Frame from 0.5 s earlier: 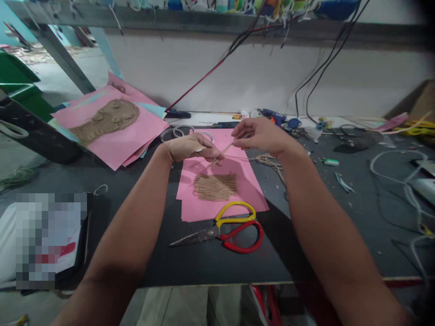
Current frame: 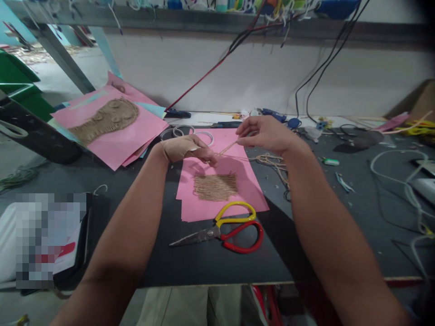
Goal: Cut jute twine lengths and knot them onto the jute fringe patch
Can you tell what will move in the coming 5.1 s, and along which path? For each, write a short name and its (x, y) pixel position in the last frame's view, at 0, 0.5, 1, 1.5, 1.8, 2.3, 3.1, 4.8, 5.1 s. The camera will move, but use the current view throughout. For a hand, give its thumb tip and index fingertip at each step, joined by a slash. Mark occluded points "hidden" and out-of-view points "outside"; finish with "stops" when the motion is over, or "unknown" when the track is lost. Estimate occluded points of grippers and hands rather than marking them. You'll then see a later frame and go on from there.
length of jute twine: (223, 152) (214, 152) (205, 156) (206, 154) (208, 150) (214, 149) (218, 153) (208, 140) (208, 141)
left hand: (214, 156)/(215, 164) (207, 159)/(202, 163) (192, 165)/(189, 165) (195, 161)/(189, 160) (196, 155)/(192, 153) (205, 160)/(201, 158) (211, 169)/(211, 162) (202, 146)/(205, 143) (207, 139)/(216, 136)
right hand: (236, 144)/(238, 136) (229, 148)/(228, 142) (225, 156)/(226, 153) (236, 149)/(234, 146) (243, 141)/(240, 137) (230, 148)/(227, 148) (229, 155)/(228, 154) (219, 137)/(220, 139) (209, 141)/(213, 146)

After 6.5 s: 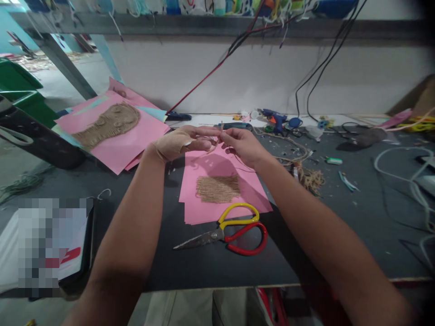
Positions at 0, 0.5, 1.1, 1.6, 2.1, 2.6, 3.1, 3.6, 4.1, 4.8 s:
left hand: (214, 149)/(225, 137) (212, 146)/(220, 135) (212, 146)/(222, 137) (212, 146)/(222, 137) (210, 144)/(222, 142) (212, 146)/(222, 145) (214, 145)/(219, 136) (218, 147)/(220, 141) (217, 148)/(216, 148) (213, 144)/(212, 146)
right hand: (218, 134)/(220, 140) (216, 143)/(218, 148) (215, 141)/(216, 148) (217, 137)/(217, 145) (220, 142)/(224, 142) (221, 141)/(219, 137) (218, 144)/(220, 143) (217, 147)/(220, 138) (215, 150)/(218, 142) (216, 154)/(217, 151)

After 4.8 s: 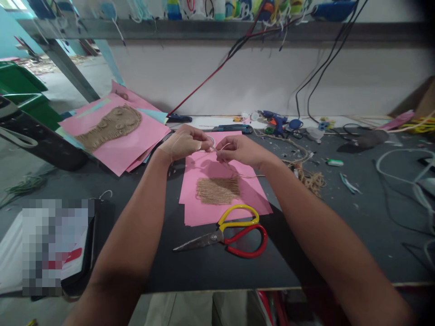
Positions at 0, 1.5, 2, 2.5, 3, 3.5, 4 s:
length of jute twine: (215, 149) (214, 143) (214, 152) (221, 151) (223, 154) (216, 158) (214, 155)
left hand: (213, 146)/(212, 148) (201, 139)/(201, 143) (203, 152)/(204, 152) (219, 153)/(220, 156) (218, 156)/(217, 160) (212, 159)/(210, 163) (209, 157)/(208, 161)
right hand: (216, 156)/(217, 153) (230, 147)/(232, 146) (227, 151)/(229, 149) (221, 154)/(223, 154) (233, 158)/(230, 153) (229, 176)/(229, 176) (239, 245)/(231, 230)

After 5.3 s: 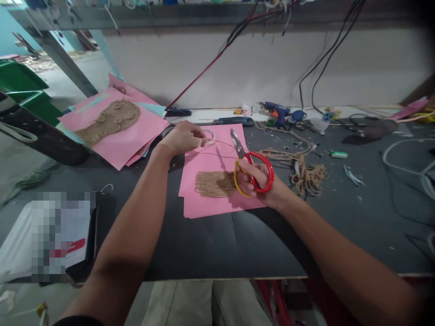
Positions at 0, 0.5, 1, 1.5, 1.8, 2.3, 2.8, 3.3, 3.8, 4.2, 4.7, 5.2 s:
scissors with red and yellow handles: (247, 165) (242, 168) (236, 172) (238, 172) (238, 171) (237, 173) (238, 174) (237, 174) (238, 174) (238, 175) (239, 174) (243, 169)
length of jute twine: (212, 142) (209, 144) (206, 142) (211, 141) (211, 142) (212, 145) (213, 144) (213, 144) (213, 143) (213, 143) (211, 144) (201, 144)
right hand: (240, 160)/(242, 174) (239, 164)/(242, 182) (239, 165)/(230, 181) (239, 162)/(232, 180) (240, 161)/(231, 180) (238, 164)/(233, 180) (234, 168)/(234, 181) (231, 171)/(233, 181) (227, 177)/(236, 183) (227, 179)/(235, 185) (229, 173)/(238, 183) (237, 172)/(241, 175)

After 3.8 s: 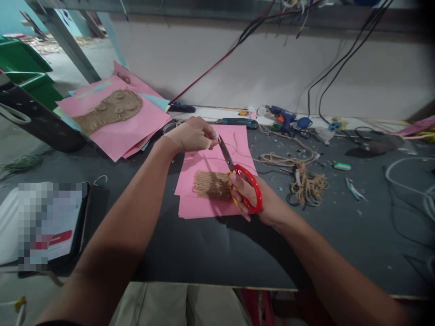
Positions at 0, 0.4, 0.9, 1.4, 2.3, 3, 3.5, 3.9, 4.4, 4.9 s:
scissors with red and yellow handles: (239, 177) (239, 178) (240, 177) (245, 173) (215, 231) (215, 227) stops
length of jute twine: (216, 143) (216, 143) (214, 144) (203, 143) (196, 143) (201, 143) (205, 143) (211, 141) (214, 144) (232, 159)
left hand: (215, 146)/(211, 150) (215, 146)/(211, 149) (214, 146)/(211, 149) (205, 142)/(206, 141) (202, 139)/(203, 135) (208, 138)/(209, 136) (211, 142)/(211, 139) (213, 144)/(215, 141) (215, 146)/(215, 146) (231, 160)/(233, 159)
right hand: (228, 180)/(236, 187) (227, 182)/(235, 188) (230, 175)/(238, 186) (239, 176)/(242, 179) (225, 240)/(213, 222) (242, 171)/(243, 164) (243, 168)/(241, 169) (243, 169)/(241, 170) (242, 168)/(241, 163) (242, 171)/(235, 164)

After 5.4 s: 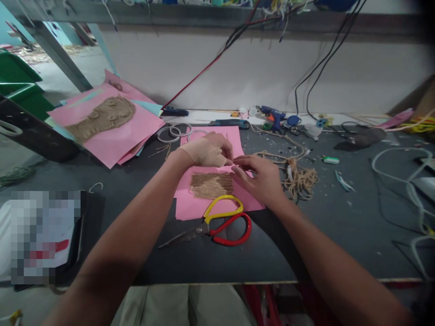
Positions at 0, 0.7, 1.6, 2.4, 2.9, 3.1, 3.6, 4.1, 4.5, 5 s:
length of jute twine: (231, 162) (231, 160) (226, 154) stops
left hand: (229, 163)/(229, 164) (223, 162)/(224, 160) (217, 152)/(218, 150) (218, 152)/(217, 151) (218, 152)/(218, 150) (220, 149)/(220, 144) (221, 147)/(220, 143) (220, 147)/(218, 142) (220, 147)/(223, 137) (219, 148)/(220, 143)
right hand: (236, 167)/(233, 166) (240, 164)/(239, 163) (239, 165)/(239, 164) (237, 166)/(237, 157) (238, 164)/(238, 165) (238, 164)/(239, 165) (238, 165)/(240, 166) (240, 166)/(235, 161) stops

